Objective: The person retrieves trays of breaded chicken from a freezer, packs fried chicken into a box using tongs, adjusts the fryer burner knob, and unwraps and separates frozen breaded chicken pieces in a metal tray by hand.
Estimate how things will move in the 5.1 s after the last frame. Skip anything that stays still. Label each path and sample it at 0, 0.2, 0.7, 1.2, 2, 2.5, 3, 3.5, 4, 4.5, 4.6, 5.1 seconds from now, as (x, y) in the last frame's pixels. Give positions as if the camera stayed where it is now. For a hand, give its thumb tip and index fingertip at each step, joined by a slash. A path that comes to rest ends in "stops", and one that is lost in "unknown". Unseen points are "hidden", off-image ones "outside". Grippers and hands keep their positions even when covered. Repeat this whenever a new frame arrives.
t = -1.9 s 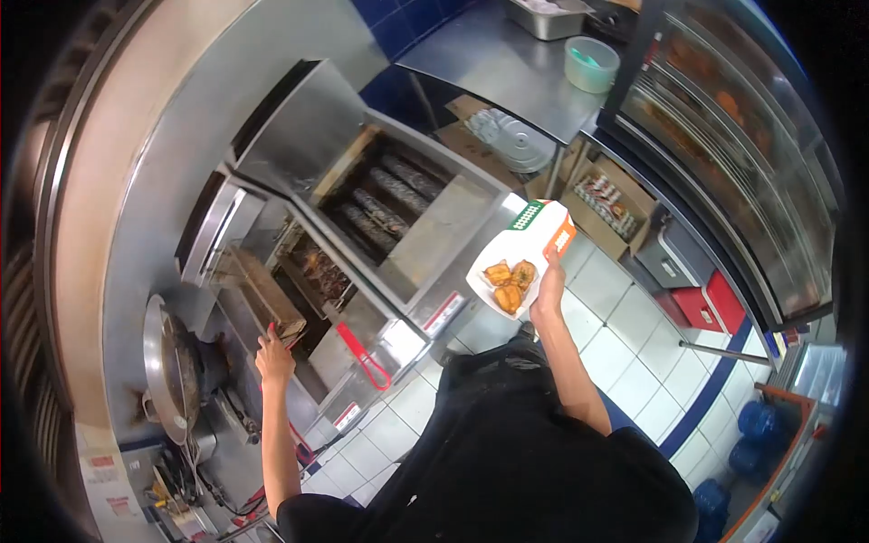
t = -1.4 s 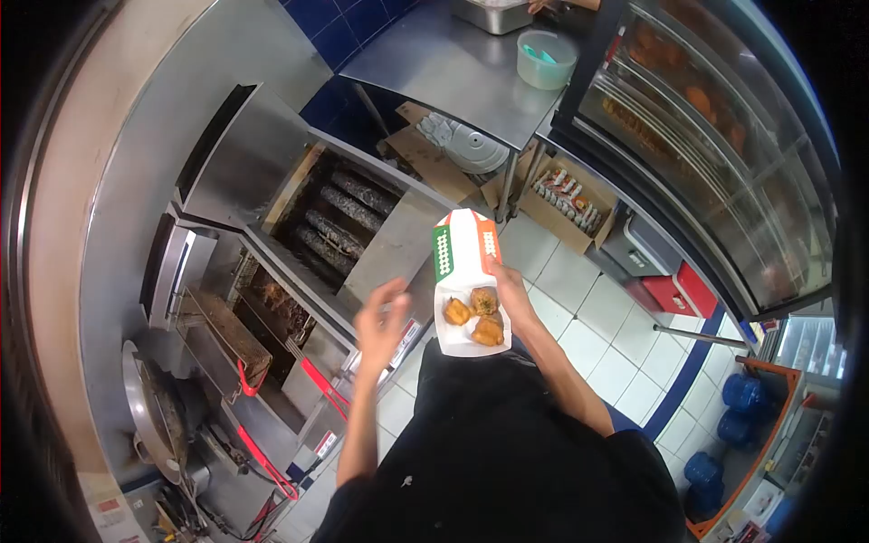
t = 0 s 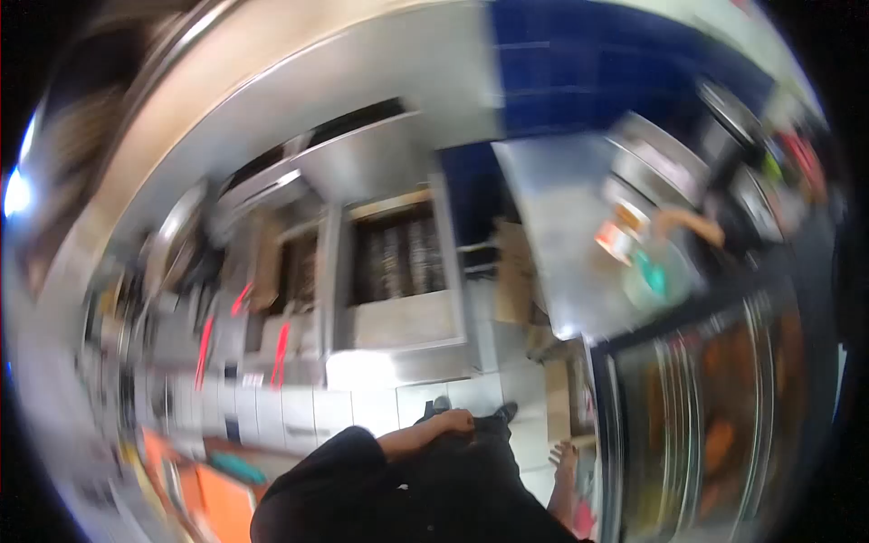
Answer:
left hand: (472, 425)/(470, 423) (436, 402)/(438, 402) (338, 482)/(343, 483) (302, 515)/(310, 512) (238, 448)/(241, 449) (201, 409)/(203, 406) (184, 347)/(187, 347) (191, 335)/(198, 339) (192, 335)/(199, 337) (192, 337)/(191, 343) stops
right hand: (565, 444)/(559, 443) (551, 420)/(546, 423) (413, 422)/(416, 421) (269, 431)/(275, 432) (146, 287)/(148, 282) (142, 292)/(144, 289) (170, 325)/(173, 326) (190, 348)/(198, 348) (192, 350)/(201, 348) (192, 336)/(201, 328) stops

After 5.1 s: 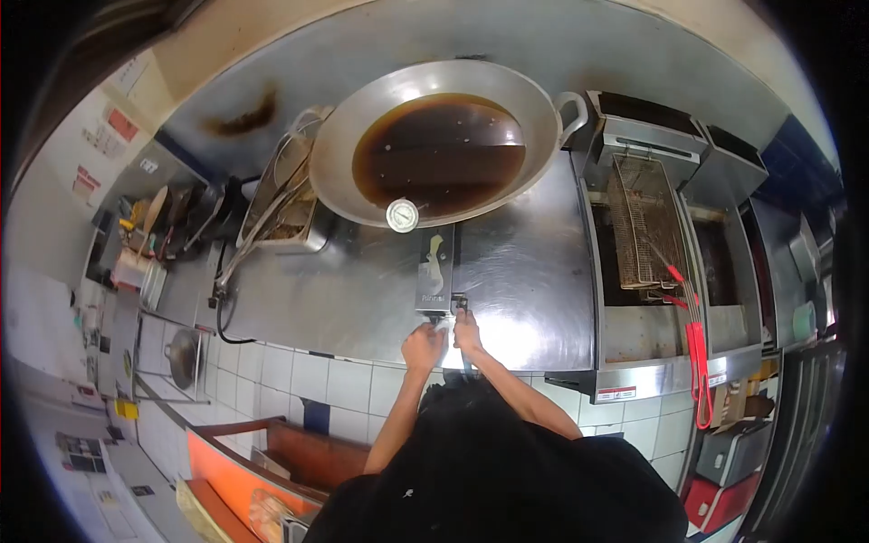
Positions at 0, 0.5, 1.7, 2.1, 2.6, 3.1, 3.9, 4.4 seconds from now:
small mesh strainer: (291, 217) (291, 217) (291, 217) (291, 217) (291, 217) (291, 217) (279, 205) (273, 170)
left hand: (442, 330)/(433, 327) (434, 320)/(427, 328) (426, 316)/(435, 318) (429, 320)/(439, 321) (289, 282)/(295, 283) (239, 256)/(235, 251) (253, 263)/(256, 259) (251, 226)/(261, 221)
right hand: (462, 309)/(460, 314) (458, 312)/(455, 314) (535, 364)/(529, 364) (532, 363)/(525, 365) (429, 343)/(431, 343) (413, 314)/(410, 323) (413, 317)/(405, 324) (430, 348)/(426, 349)

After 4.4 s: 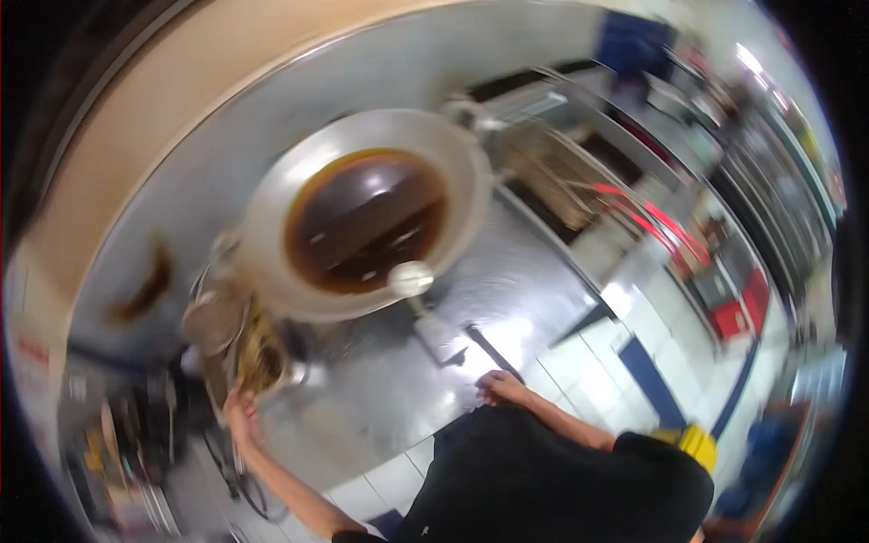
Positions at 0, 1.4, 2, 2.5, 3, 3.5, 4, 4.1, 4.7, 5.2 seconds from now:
small mesh strainer: (215, 320) (226, 295) (226, 295) (226, 295) hidden hidden hidden hidden hidden hidden
black knife: hidden (226, 331) (307, 398) (374, 486) outside outside outside stops
left hand: (234, 390)/(239, 380) (222, 346)/(220, 355) (318, 442)/(321, 444) (413, 510)/(413, 507) outside outside outside outside outside outside
right hand: (483, 380)/(478, 385) (559, 412)/(559, 419) (493, 370)/(497, 376) (473, 383)/(481, 383) (434, 478)/(439, 472) outside outside outside (368, 523)/(365, 519) (299, 533)/(300, 530)

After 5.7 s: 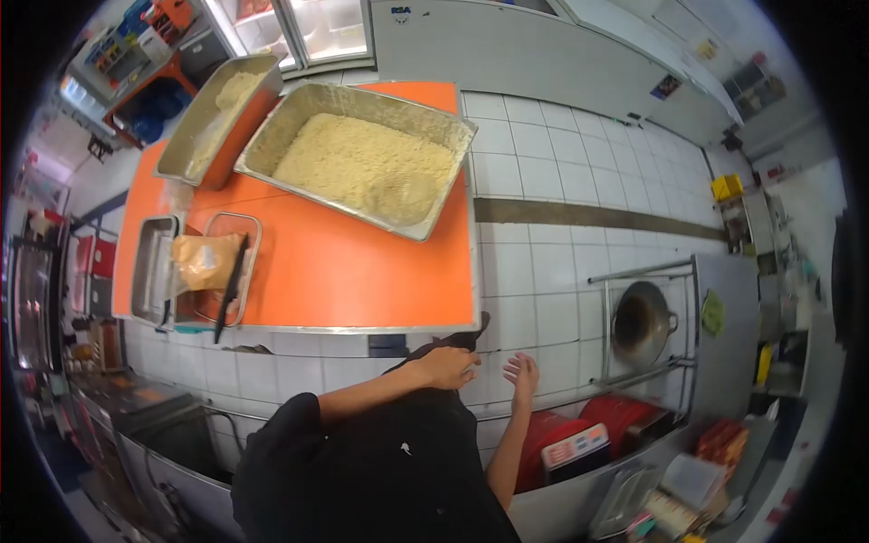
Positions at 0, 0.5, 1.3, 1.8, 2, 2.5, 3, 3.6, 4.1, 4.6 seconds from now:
metal tray of breaded chicken: (220, 119) (220, 119) (220, 119) (220, 119) (220, 119) (226, 86) (222, 121) stops
left hand: (474, 377)/(478, 364) (569, 226)/(564, 220) (523, 68)/(517, 70) (433, 14)/(428, 18) (399, 0)/(393, 5) (262, 32)/(259, 36) (199, 118)/(199, 121) (236, 83)/(235, 86) (208, 84)/(208, 91) (228, 79)/(228, 82)
right hand: (523, 359)/(518, 357) (592, 333)/(586, 335) (551, 79)/(547, 83) (506, 65)/(508, 71) (456, 39)/(458, 44) (334, 18)/(335, 23) (250, 35)/(252, 38) (224, 73)/(222, 76) (216, 72)/(207, 78) (216, 76)/(215, 75)

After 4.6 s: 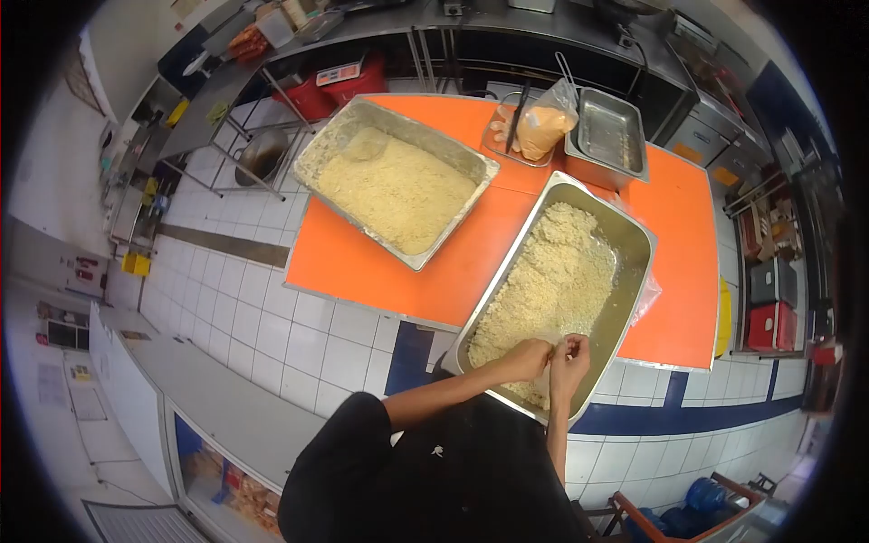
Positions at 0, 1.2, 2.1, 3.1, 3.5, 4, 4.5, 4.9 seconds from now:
plastic-wrapped tray marked 60 PCS: (305, 527) (305, 527) (305, 527) (305, 527) (305, 527) (305, 527) (305, 527) (352, 495)
left hand: (546, 357)/(547, 357) (566, 313)/(577, 323) (559, 308)/(573, 303) (275, 390)/(268, 380) (268, 427)/(271, 411) (302, 481)/(307, 477) (367, 465)/(368, 457) (369, 451)/(384, 450)
right hand: (562, 341)/(563, 341) (542, 347)/(552, 354) (558, 392)/(560, 391) (305, 423)/(303, 416) (276, 426)/(275, 421) (276, 466)/(276, 459) (319, 472)/(317, 468) (323, 542)/(321, 542)

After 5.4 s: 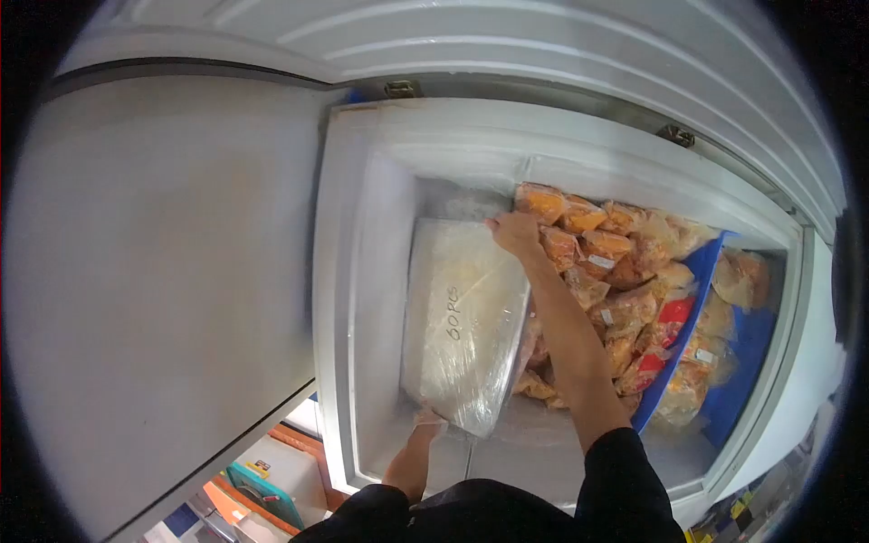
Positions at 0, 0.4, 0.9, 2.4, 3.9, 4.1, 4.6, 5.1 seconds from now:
plastic-wrapped tray marked 60 PCS: (466, 323) (510, 348) outside outside outside outside outside outside
left hand: (445, 414)/(430, 398) (431, 404)/(433, 412) (387, 539)/(390, 539) outside outside outside outside outside
right hand: (487, 223)/(501, 227) (620, 295)/(622, 297) outside outside outside outside outside outside

